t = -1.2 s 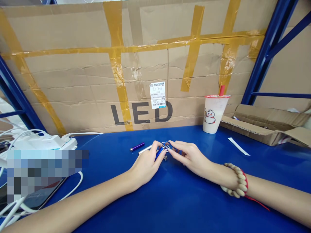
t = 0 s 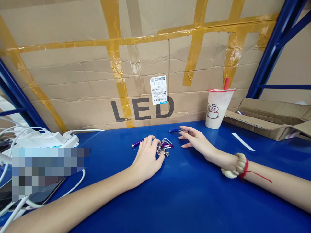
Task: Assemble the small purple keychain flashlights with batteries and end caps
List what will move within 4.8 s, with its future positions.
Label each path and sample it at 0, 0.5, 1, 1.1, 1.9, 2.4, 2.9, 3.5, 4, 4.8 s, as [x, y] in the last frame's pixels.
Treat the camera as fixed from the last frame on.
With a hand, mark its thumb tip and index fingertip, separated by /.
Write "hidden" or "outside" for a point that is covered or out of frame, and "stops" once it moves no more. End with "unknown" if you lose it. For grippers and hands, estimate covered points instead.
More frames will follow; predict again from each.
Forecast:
purple flashlight tube: hidden hidden hidden hidden [156, 145] [164, 148] [162, 154] [158, 149] [157, 152] [162, 152]
left hand: [161, 150]/[161, 147] [162, 150]/[162, 147] [150, 150]/[155, 143] [151, 150]/[156, 144] [155, 146]/[157, 145] [167, 149]/[168, 145] [171, 154]/[170, 151] [166, 149]/[167, 144] [168, 152]/[169, 145] [169, 153]/[168, 147]
right hand: [181, 132]/[179, 127] [181, 134]/[185, 124] [177, 140]/[172, 139] [175, 144]/[171, 145] [171, 160]/[165, 158] [174, 152]/[174, 154] [172, 153]/[174, 156] [170, 158]/[166, 157] [169, 160]/[172, 162] [170, 157]/[168, 158]

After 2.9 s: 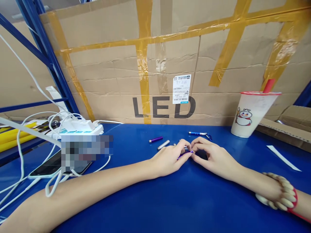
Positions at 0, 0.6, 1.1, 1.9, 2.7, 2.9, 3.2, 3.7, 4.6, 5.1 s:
purple flashlight tube: [185, 153] [185, 147] [184, 149] [185, 151] [183, 151] [182, 152] [184, 149] [185, 151] [180, 142] [184, 146]
left hand: [191, 155]/[191, 152] [187, 149]/[189, 144] [189, 152]/[190, 146] [190, 153]/[189, 147] [190, 153]/[188, 146] [188, 154]/[187, 147] [189, 154]/[189, 147] [190, 155]/[193, 144] [182, 142]/[184, 142] [186, 147]/[185, 148]
right hand: [192, 154]/[193, 157] [190, 158]/[184, 157] [188, 160]/[190, 163] [190, 158]/[186, 159] [186, 158]/[191, 159] [187, 155]/[188, 157] [191, 149]/[190, 149] [193, 154]/[189, 153] [190, 156]/[182, 152] [188, 163]/[178, 154]

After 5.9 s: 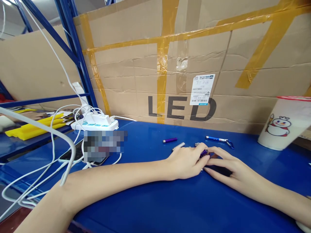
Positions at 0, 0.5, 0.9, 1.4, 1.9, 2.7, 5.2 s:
purple flashlight tube: [204, 154] [203, 153] [204, 153] [203, 150] [205, 151] [204, 150] [147, 177]
left hand: [209, 158]/[206, 153] [208, 156]/[206, 153] [208, 156]/[206, 154] [210, 153]/[205, 152] [211, 153]/[207, 152] [209, 153]/[207, 151] [149, 179]/[148, 175]

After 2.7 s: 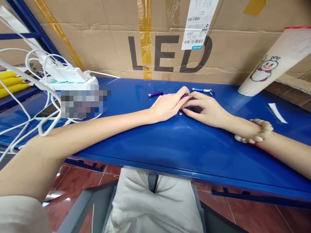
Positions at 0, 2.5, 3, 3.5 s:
purple flashlight tube: [185, 96] [126, 120] [130, 126] [135, 131]
left hand: [189, 97]/[188, 97] [127, 121]/[127, 118] [121, 124]/[125, 121] [138, 136]/[134, 131]

